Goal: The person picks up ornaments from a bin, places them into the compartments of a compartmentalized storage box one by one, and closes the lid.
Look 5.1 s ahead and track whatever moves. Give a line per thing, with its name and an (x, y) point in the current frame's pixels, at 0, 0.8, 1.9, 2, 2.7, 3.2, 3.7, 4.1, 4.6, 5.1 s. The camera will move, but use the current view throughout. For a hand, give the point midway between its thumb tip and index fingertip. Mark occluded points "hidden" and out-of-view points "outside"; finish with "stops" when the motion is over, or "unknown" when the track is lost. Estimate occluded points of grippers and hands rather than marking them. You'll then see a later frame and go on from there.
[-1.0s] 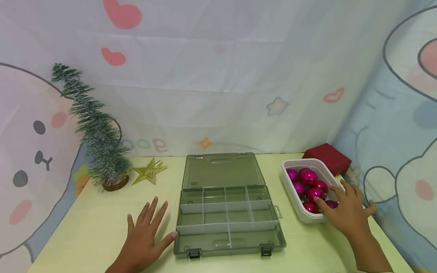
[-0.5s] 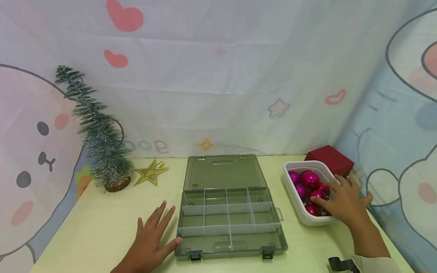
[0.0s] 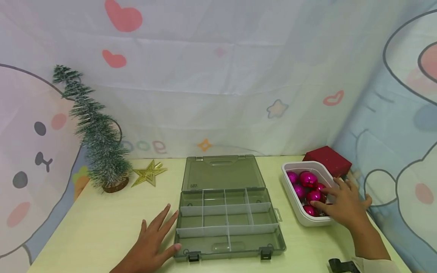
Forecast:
shiny pink ball ornament: (315, 197) (318, 188) (305, 179) (299, 177) (254, 174) (219, 180) (197, 189) (193, 193) (192, 198) (190, 202)
right hand: (308, 192) (310, 186) (294, 176) (289, 174) (248, 172) (217, 176) (196, 185) (192, 189) (192, 193) (202, 187)

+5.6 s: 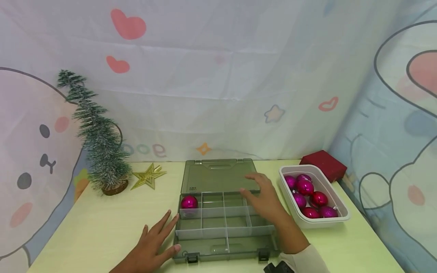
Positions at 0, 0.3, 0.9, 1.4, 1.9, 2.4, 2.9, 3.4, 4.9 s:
shiny pink ball ornament: (305, 187) (305, 187) (305, 187) (306, 187) (306, 186) (306, 179) (290, 176) (256, 180) (213, 200)
right hand: (240, 180) (260, 177) (289, 177) (297, 180) (297, 181) (299, 173) (280, 171) (249, 177) (213, 194)

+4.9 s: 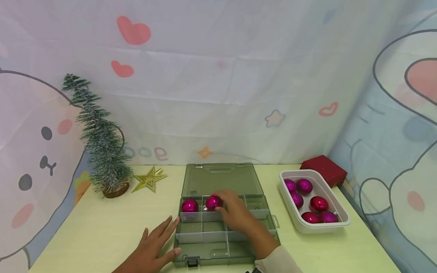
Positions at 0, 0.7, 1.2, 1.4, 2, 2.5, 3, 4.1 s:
right hand: (213, 197) (217, 195) (239, 184) (248, 183) (282, 186) (305, 191) (305, 198) (302, 211)

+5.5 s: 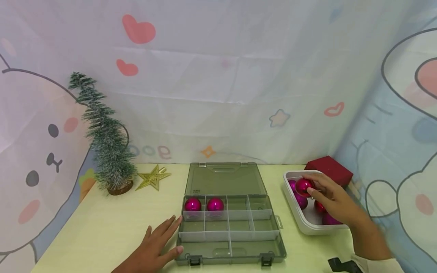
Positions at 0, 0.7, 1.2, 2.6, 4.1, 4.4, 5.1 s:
shiny red ball ornament: (304, 187) (269, 181) (249, 188) (238, 204) stops
right hand: (297, 181) (264, 178) (247, 183) (236, 199) (290, 186) (301, 186) (313, 193)

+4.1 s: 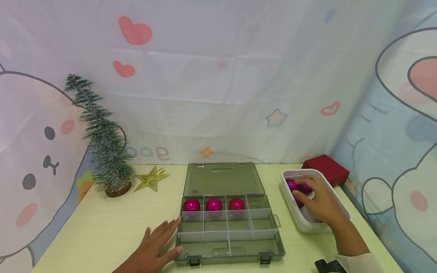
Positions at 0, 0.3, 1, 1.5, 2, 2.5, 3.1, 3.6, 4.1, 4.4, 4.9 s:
shiny red ball ornament: (320, 204) (320, 204) (320, 204) (320, 203) (320, 201) (318, 194) (305, 182) (282, 181) (264, 192) (260, 197) (257, 202)
right hand: (287, 185) (298, 184) (310, 192) (308, 197) (308, 195) (307, 189) (297, 178) (278, 175) (261, 187) (258, 190) (255, 196)

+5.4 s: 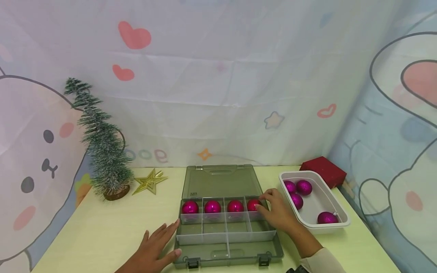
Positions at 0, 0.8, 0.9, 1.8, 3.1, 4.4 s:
matte purple ball ornament: (296, 201) (296, 201) (296, 201) (296, 201) (297, 200) (304, 184)
right hand: (253, 199) (267, 188) (271, 188) (292, 191) (291, 198) (294, 182)

